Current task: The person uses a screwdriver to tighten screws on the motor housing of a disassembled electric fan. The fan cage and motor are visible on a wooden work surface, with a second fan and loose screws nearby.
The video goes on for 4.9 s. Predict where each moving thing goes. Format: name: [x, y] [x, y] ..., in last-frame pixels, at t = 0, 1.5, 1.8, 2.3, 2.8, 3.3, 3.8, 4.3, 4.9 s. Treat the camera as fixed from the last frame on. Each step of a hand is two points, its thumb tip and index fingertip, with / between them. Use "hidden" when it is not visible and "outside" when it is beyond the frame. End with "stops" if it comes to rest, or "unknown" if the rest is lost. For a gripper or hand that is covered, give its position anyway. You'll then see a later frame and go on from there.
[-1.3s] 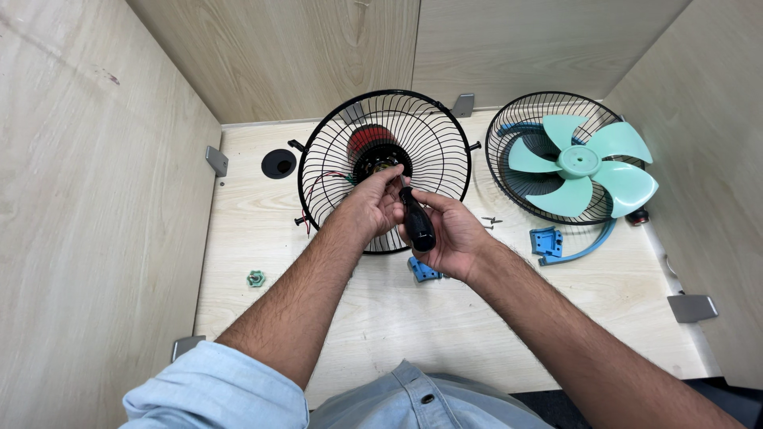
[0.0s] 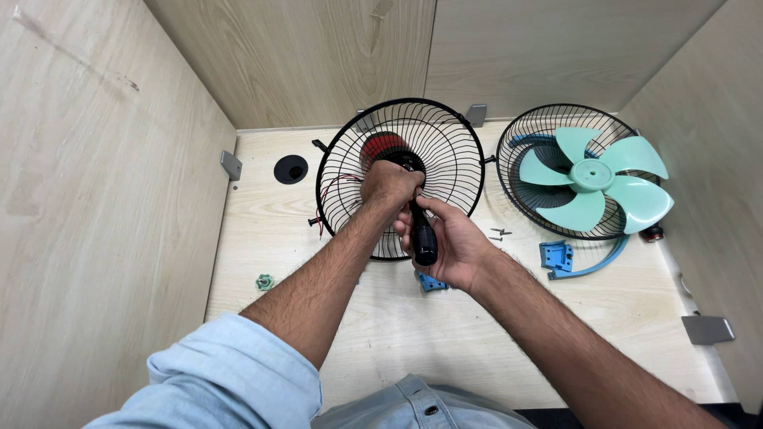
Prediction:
black-handled screwdriver: [418, 223] [404, 223] [405, 219] [404, 219] [408, 227] [408, 222] [407, 222] [401, 221] [414, 216]
black fan cage with red motor: [398, 173] [381, 174] stops
left hand: [420, 179]/[417, 192] [393, 167]/[396, 184] [393, 167]/[398, 186] [395, 168]/[394, 185] [395, 169]/[392, 185] [391, 163]/[395, 179] [391, 164]/[395, 182] [391, 165]/[396, 185] [386, 162]/[396, 181]
right hand: [420, 198]/[403, 217] [404, 202]/[389, 224] [404, 198]/[391, 220] [397, 198]/[394, 217] [392, 203]/[398, 224] [397, 199]/[395, 217] [401, 202]/[395, 218] [402, 206]/[388, 220] [406, 197]/[408, 212]

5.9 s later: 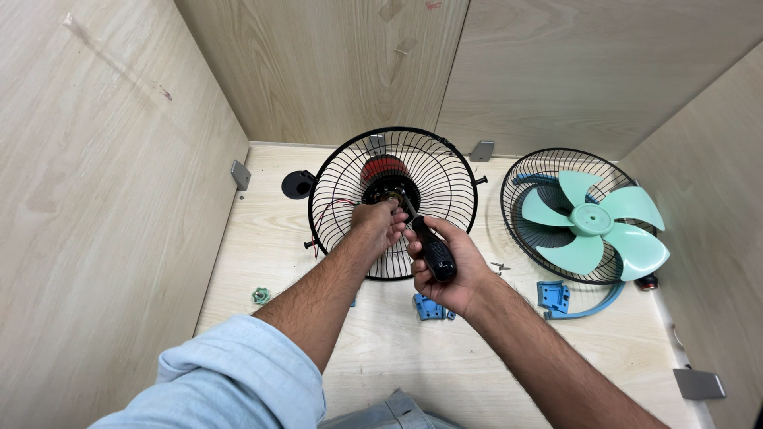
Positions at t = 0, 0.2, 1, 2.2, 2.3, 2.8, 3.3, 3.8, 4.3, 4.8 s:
black-handled screwdriver: [426, 235] [427, 238] [431, 248] [427, 253] [429, 252] [429, 252] [424, 254] stops
left hand: [394, 199]/[402, 212] [395, 205]/[402, 216] [402, 211]/[404, 223] [411, 216]/[405, 201] [411, 215]/[402, 201] [410, 217]/[400, 204] stops
right hand: [426, 218]/[410, 233] [431, 224]/[411, 238] [435, 237]/[419, 253] [427, 236]/[414, 253] [427, 235]/[418, 254] [432, 234]/[417, 254] [428, 239]/[411, 255] [421, 240]/[414, 262] [418, 246]/[412, 269] [429, 242]/[410, 256]

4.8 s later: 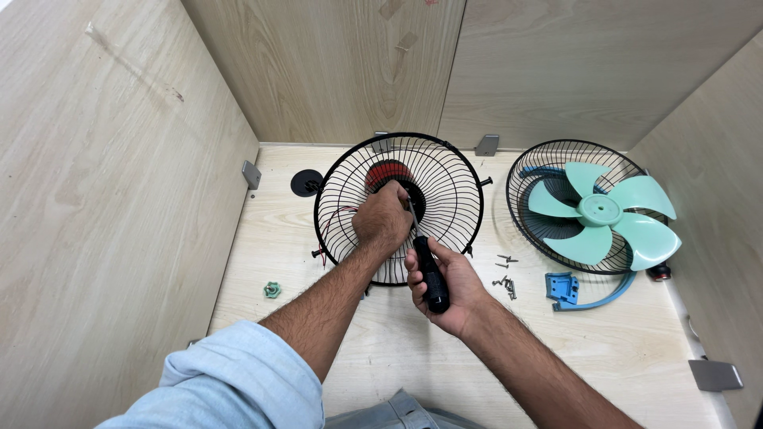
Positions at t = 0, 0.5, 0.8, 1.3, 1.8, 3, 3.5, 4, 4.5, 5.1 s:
black-handled screwdriver: [426, 256] [420, 256] [421, 258] [409, 258] [403, 263] [408, 261] [421, 260] [437, 272] [454, 306] [553, 275]
black fan cage with red motor: [397, 200] [397, 200] [397, 201] [389, 203] [385, 204] [393, 204] [396, 200] [379, 198] [357, 172] [443, 129]
left hand: [406, 215]/[403, 203] [408, 215]/[403, 204] [406, 213]/[404, 203] [396, 209]/[398, 207] [394, 212]/[394, 209] [397, 203]/[399, 208] [414, 200]/[406, 209] [392, 191]/[392, 199] [363, 185]/[367, 180] [422, 170]/[427, 175]
right hand: [431, 238]/[412, 253] [426, 242]/[408, 255] [425, 241]/[406, 255] [414, 244]/[397, 260] [404, 243]/[385, 260] [411, 246]/[394, 258] [413, 234]/[408, 248] [426, 250]/[432, 273] [450, 322]/[469, 326] [541, 287]/[550, 302]

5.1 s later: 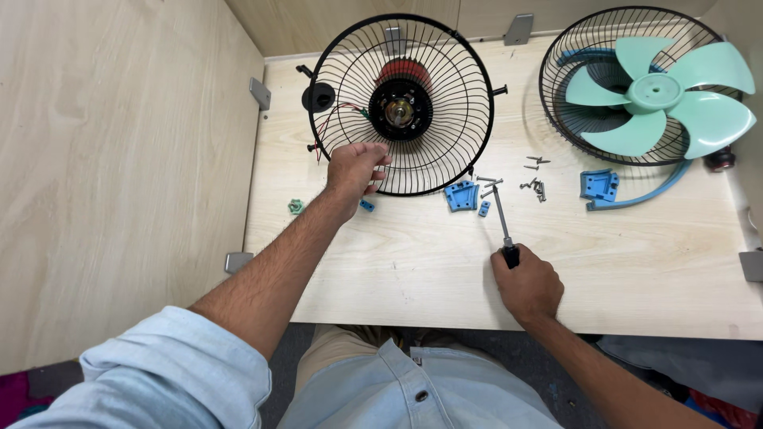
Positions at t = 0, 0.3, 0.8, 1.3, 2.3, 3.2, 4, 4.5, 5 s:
black-handled screwdriver: [508, 244] [491, 263] [426, 252] [394, 250] [403, 240] [396, 238] [395, 233] stops
black fan cage with red motor: [399, 107] [394, 125] [360, 160] [361, 185] [365, 181] [362, 183] [362, 180] stops
left hand: [381, 148]/[387, 154] [380, 128]/[380, 149] [365, 164]/[378, 174] [363, 185]/[379, 190] [374, 183]/[383, 189] [379, 178]/[385, 188] stops
right hand: [497, 256]/[506, 270] [480, 272]/[485, 292] [418, 238]/[408, 256] [388, 230]/[380, 255] [405, 215]/[388, 241] [402, 217]/[379, 235] [390, 212]/[382, 234] [403, 213]/[382, 233] [395, 212]/[387, 230]

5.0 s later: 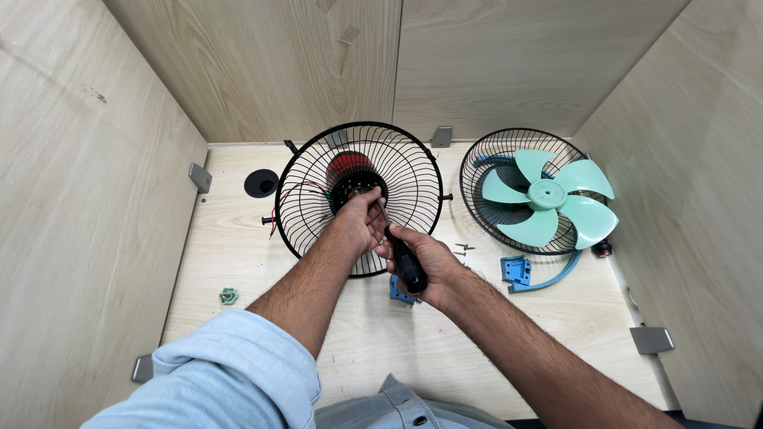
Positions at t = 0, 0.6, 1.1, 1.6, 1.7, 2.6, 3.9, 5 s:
left hand: [378, 188]/[381, 199] [377, 184]/[380, 195] [374, 186]/[378, 192] [367, 193]/[378, 193] [358, 192]/[373, 193] [369, 201]/[386, 202] stops

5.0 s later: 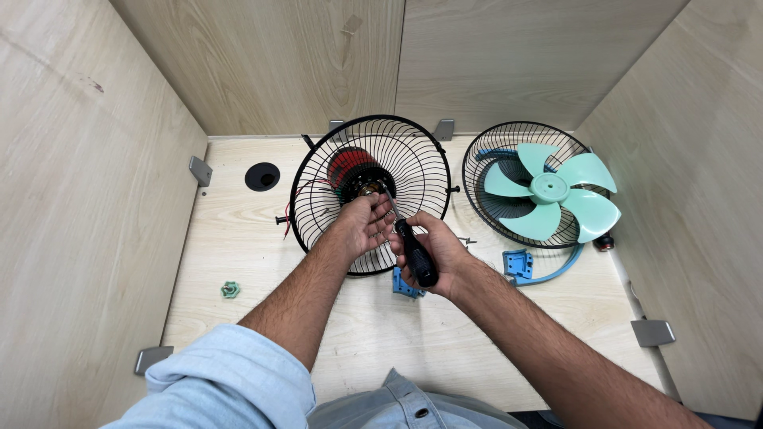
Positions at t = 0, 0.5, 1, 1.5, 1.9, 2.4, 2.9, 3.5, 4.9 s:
black-handled screwdriver: [409, 238] [408, 238] [408, 239] [410, 237] [411, 238] [424, 174] [418, 244] [414, 260] [411, 244]
left hand: [374, 195]/[389, 199] [374, 193]/[388, 200] [376, 193]/[389, 200] [378, 194]/[390, 200] [376, 195]/[390, 201] [370, 198]/[381, 201] [361, 198]/[372, 203] [360, 198]/[370, 203] [380, 181]/[384, 189]
right hand: [408, 220]/[394, 239] [400, 218]/[399, 238] [402, 221]/[400, 235] [410, 222]/[399, 238] [410, 222]/[402, 241] [427, 165]/[437, 206] [399, 246]/[418, 270] [407, 265]/[411, 285] [413, 240]/[400, 263]

